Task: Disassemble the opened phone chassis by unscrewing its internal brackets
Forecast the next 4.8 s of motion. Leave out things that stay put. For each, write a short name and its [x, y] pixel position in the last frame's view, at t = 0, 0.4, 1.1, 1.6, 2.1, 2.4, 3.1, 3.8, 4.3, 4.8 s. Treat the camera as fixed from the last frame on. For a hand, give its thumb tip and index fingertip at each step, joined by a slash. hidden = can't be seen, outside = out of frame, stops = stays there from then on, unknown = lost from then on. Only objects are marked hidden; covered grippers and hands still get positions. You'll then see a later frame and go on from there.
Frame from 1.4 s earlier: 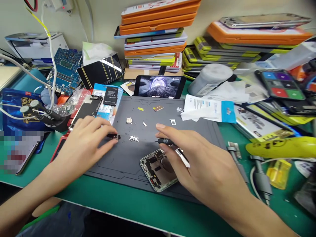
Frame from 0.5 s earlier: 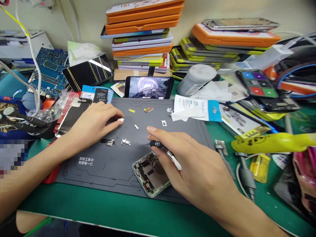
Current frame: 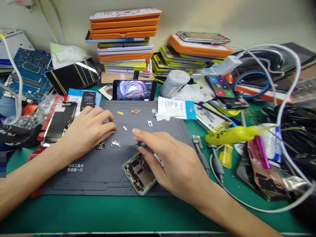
grey precision screwdriver: [146, 145] [147, 148] [149, 149] [149, 149] [150, 148] [149, 149] [149, 150] [149, 149] [151, 147] [210, 115]
small square metal shield: hidden hidden [112, 127] [111, 129] hidden hidden hidden hidden [106, 130] [106, 130]
left hand: [115, 129]/[113, 131] [117, 131]/[114, 131] [107, 124]/[108, 124] [112, 132]/[111, 127] [110, 127]/[111, 126] [112, 127]/[110, 128] [105, 121]/[101, 122] [112, 125]/[109, 127] [110, 122]/[113, 122] [126, 154]/[128, 142]
right hand: [147, 148]/[133, 134] [146, 148]/[132, 134] [148, 148]/[133, 135] [148, 148]/[133, 134] [146, 149]/[136, 133] [145, 149]/[135, 134] [146, 149]/[135, 134] [149, 148]/[135, 134] [148, 145]/[135, 129] [202, 112]/[281, 54]

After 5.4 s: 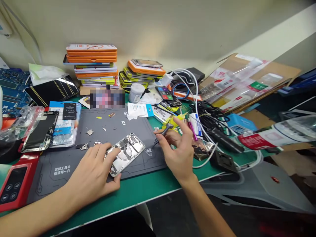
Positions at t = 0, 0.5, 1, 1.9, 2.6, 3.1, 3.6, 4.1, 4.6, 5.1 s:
grey precision screwdriver: [164, 133] [162, 140] hidden hidden [158, 141] [157, 141] [152, 144] stops
opened phone chassis: [125, 153] [123, 155] [123, 157] [123, 156] [125, 160] [129, 163] [130, 153] stops
small oblong silver bracket: [98, 143] [98, 143] [98, 143] [98, 143] [98, 143] [98, 143] [98, 143] [98, 143] [100, 150] [102, 157]
left hand: [115, 171]/[119, 152] [111, 172]/[121, 153] [110, 171]/[122, 154] [117, 171]/[117, 167] [118, 170]/[120, 152] [137, 184]/[137, 162] [138, 182]/[133, 167] [98, 147]/[98, 140] [101, 151]/[99, 152] [102, 155]/[100, 155]
right hand: [159, 136]/[173, 118] [158, 141]/[170, 122] [158, 139]/[170, 121] [157, 141]/[162, 124] [152, 142]/[149, 132] [153, 142]/[149, 132] [150, 143]/[145, 135] stops

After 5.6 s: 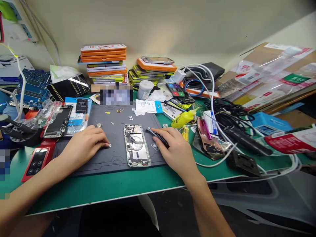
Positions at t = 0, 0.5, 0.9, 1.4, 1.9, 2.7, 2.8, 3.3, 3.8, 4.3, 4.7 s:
left hand: [107, 141]/[105, 146] [109, 141]/[106, 144] [117, 136]/[117, 139] [105, 135]/[111, 135] [109, 146]/[106, 144] [118, 158]/[117, 157] [120, 157]/[120, 157] [133, 157]/[133, 160] [133, 158]/[132, 159] [131, 158]/[138, 158] [132, 159]/[137, 160]

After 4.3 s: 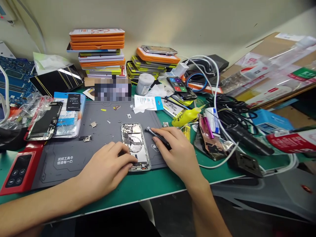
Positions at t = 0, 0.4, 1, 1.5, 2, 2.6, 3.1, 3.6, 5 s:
grey precision screwdriver: [160, 138] [159, 137] [159, 138] [160, 138] [160, 143] [154, 142] stops
left hand: [129, 162]/[136, 162] [130, 163]/[135, 164] [131, 165]/[133, 164] [131, 165]/[133, 164] [127, 179]/[134, 164] [130, 179]/[126, 176] [131, 180]/[124, 178] [131, 182]/[120, 186] [132, 182]/[121, 186]
right hand: [156, 137]/[151, 129] [156, 137]/[151, 130] [155, 137]/[151, 130] [156, 137]/[152, 130] [157, 147]/[151, 142] [140, 163]/[132, 166] [140, 165]/[131, 167] [139, 163]/[131, 168] [139, 167]/[129, 170]

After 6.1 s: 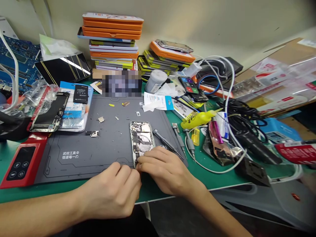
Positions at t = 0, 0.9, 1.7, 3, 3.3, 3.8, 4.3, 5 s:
grey precision screwdriver: [165, 141] [168, 143] [185, 144] [163, 145] [166, 155] [163, 155] [167, 154] [166, 155]
left hand: [139, 183]/[129, 182] [134, 178]/[142, 166] [131, 174]/[139, 165] [141, 177]/[139, 168] [143, 177]/[139, 167] [143, 178]/[139, 168] [143, 177]/[141, 166] [143, 177]/[141, 166]
right hand: [149, 167]/[139, 169] [166, 143]/[167, 139] [180, 146]/[182, 140] [168, 143]/[173, 124] [166, 153]/[170, 130] [161, 154]/[167, 133] [168, 152]/[171, 131] [163, 156]/[171, 133]

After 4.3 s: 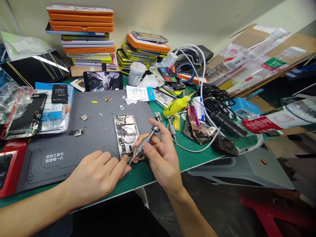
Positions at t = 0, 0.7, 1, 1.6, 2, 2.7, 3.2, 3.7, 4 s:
grey precision screwdriver: [145, 143] [143, 144] [142, 144] [143, 144] [142, 144] [143, 144] [143, 145] [137, 141] [134, 142]
right hand: [146, 141]/[149, 122] [143, 145]/[148, 123] [142, 146]/[147, 124] [143, 145]/[148, 124] [142, 146]/[147, 125] [143, 147]/[147, 126] [145, 145]/[149, 124] [132, 148]/[143, 134] [130, 149]/[137, 133]

